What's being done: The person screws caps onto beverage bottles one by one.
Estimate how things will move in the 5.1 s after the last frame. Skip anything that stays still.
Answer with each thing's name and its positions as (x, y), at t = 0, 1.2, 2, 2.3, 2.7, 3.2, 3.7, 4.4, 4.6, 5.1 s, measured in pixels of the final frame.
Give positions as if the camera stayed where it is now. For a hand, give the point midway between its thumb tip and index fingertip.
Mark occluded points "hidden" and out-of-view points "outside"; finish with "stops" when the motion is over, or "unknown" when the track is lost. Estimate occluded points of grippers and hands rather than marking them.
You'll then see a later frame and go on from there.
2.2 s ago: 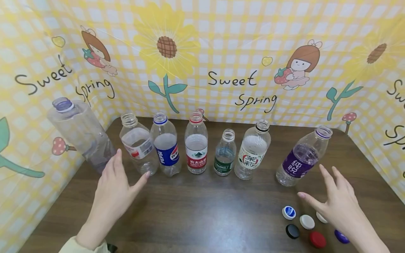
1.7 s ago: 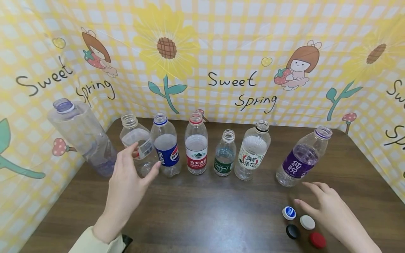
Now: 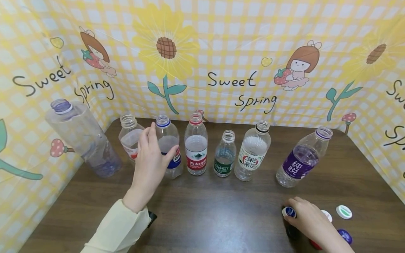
Pepsi bottle with blue label: (170, 148) (173, 160) (212, 173) (220, 177) (225, 180) stops
blue and white Pepsi cap: (289, 212) (276, 196) (261, 163) (251, 153) (241, 146) (234, 148) stops
left hand: (160, 135) (164, 147) (205, 159) (214, 161) (220, 165) (223, 168) stops
right hand: (275, 210) (265, 196) (252, 165) (240, 154) (231, 147) (222, 147) (222, 150) stops

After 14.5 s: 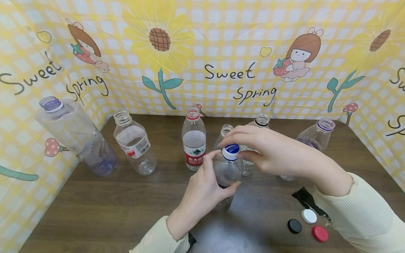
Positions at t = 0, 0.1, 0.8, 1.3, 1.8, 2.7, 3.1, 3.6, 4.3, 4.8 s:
Pepsi bottle with blue label: (227, 178) (227, 178) (226, 177) (226, 177) (227, 177) (227, 177) (228, 177) (222, 176) (175, 157) (167, 149)
blue and white Pepsi cap: (231, 150) (231, 150) (231, 150) (231, 150) (231, 150) (231, 150) (233, 150) (225, 148) (170, 131) (161, 124)
right hand: (222, 151) (221, 152) (221, 153) (223, 150) (222, 152) (223, 150) (223, 150) (252, 147) (293, 178) (294, 202)

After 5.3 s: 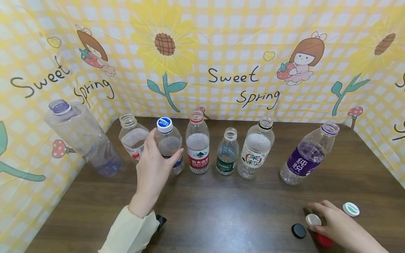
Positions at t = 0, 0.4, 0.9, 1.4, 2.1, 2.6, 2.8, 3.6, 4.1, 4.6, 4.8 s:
blue and white Pepsi cap: (165, 124) (164, 123) (165, 120) (165, 117) (163, 117) (163, 117) (163, 116) (160, 116) (157, 115) stops
plain white cap: (313, 221) (313, 221) (313, 221) (313, 221) (313, 221) (313, 221) (313, 221) (312, 220) (311, 220) (312, 216) (311, 210)
left hand: (163, 140) (163, 139) (164, 138) (162, 137) (160, 138) (160, 137) (161, 137) (159, 136) (157, 134) (133, 130) (123, 130)

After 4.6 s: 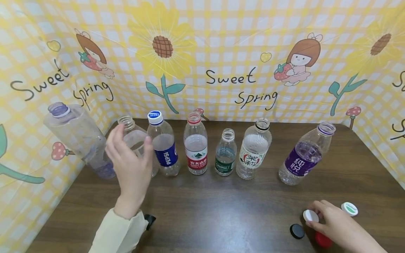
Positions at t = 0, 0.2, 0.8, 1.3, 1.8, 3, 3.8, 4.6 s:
clear bottle with pale red and white label: (136, 145) (136, 145) (138, 148) (135, 151) (133, 158) (195, 179) (220, 183) (225, 185)
plain white cap: (310, 216) (309, 210) (295, 191) (282, 180) (262, 167) (242, 160) (235, 156) (230, 158)
left hand: (131, 131) (121, 132) (126, 135) (122, 139) (122, 149) (188, 168) (214, 176) (221, 178)
right hand: (297, 215) (297, 210) (282, 191) (270, 180) (251, 168) (231, 160) (225, 155) (219, 157)

